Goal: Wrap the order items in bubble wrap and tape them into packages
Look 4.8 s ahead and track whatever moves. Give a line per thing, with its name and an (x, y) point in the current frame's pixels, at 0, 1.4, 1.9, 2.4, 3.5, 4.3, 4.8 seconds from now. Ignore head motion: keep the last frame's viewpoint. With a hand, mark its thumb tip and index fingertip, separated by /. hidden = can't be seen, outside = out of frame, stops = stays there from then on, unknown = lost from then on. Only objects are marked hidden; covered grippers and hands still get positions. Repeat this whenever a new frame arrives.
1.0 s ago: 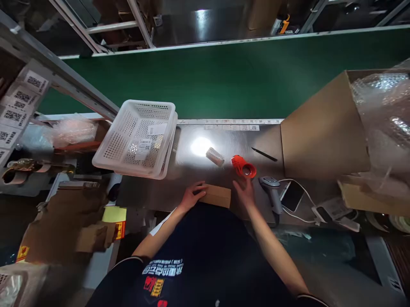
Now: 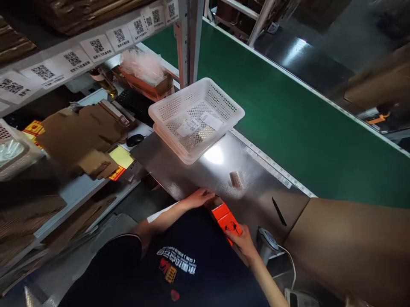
small brown cardboard box: (214, 205) (210, 205) (221, 207) (231, 224) (228, 232) (220, 217) (224, 217)
orange tape dispenser: (227, 223) (228, 221) (228, 221) (244, 252) hidden (248, 222) (248, 222)
left hand: (217, 194)/(216, 199) (210, 195)/(214, 192) (211, 214)/(218, 199) (212, 210)/(215, 199) (219, 213)/(222, 212) (199, 205)/(209, 191) (189, 194)/(198, 182)
right hand: (224, 228)/(230, 234) (225, 224)/(231, 232) (220, 224)/(222, 223) (235, 251)/(240, 260) (225, 230)/(226, 225) (235, 229)/(229, 227) outside

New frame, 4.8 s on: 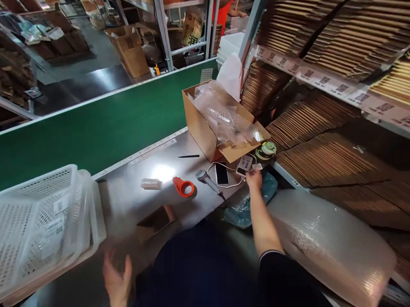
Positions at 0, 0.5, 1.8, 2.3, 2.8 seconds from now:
white power bank: (245, 165) (249, 165) (232, 178) (237, 178) (241, 178)
white charging cable: (232, 170) (232, 170) (241, 213) (246, 216) (256, 214)
left hand: (128, 257)/(110, 246) (180, 211)/(176, 199) (232, 192)/(229, 192) (234, 193)/(231, 193) (235, 190)/(235, 189)
right hand: (246, 172)/(253, 171) (246, 160)/(245, 164) (238, 181)/(230, 182) (242, 183)/(235, 182) (246, 180)/(238, 178)

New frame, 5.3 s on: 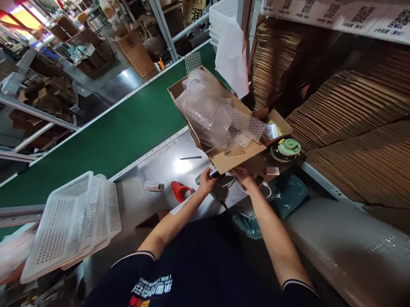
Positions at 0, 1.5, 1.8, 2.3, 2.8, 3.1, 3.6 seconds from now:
smartphone: (215, 174) (208, 169) stops
left hand: (218, 178)/(213, 174) (205, 170)/(200, 165) stops

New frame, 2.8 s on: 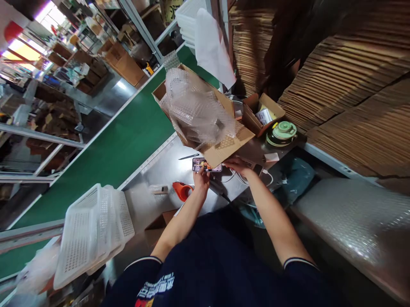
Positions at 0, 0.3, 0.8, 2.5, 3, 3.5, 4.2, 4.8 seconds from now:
smartphone: (207, 165) (206, 166) (206, 166) (245, 157) (242, 157) stops
left hand: (204, 166)/(199, 163) (204, 167)/(200, 163) (204, 166)/(200, 162) (235, 171)/(233, 163) (235, 171)/(230, 163) (234, 172)/(227, 166) stops

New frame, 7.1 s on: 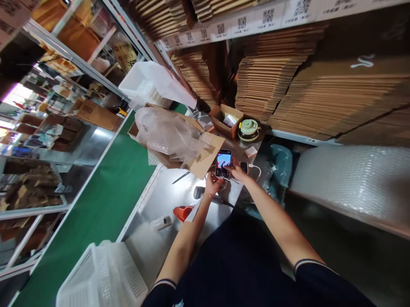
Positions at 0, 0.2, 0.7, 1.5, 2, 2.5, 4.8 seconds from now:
right hand: (222, 165)/(225, 157) (223, 166)/(226, 158) (220, 174)/(222, 157) (221, 173)/(225, 157) (220, 170)/(224, 156) unknown

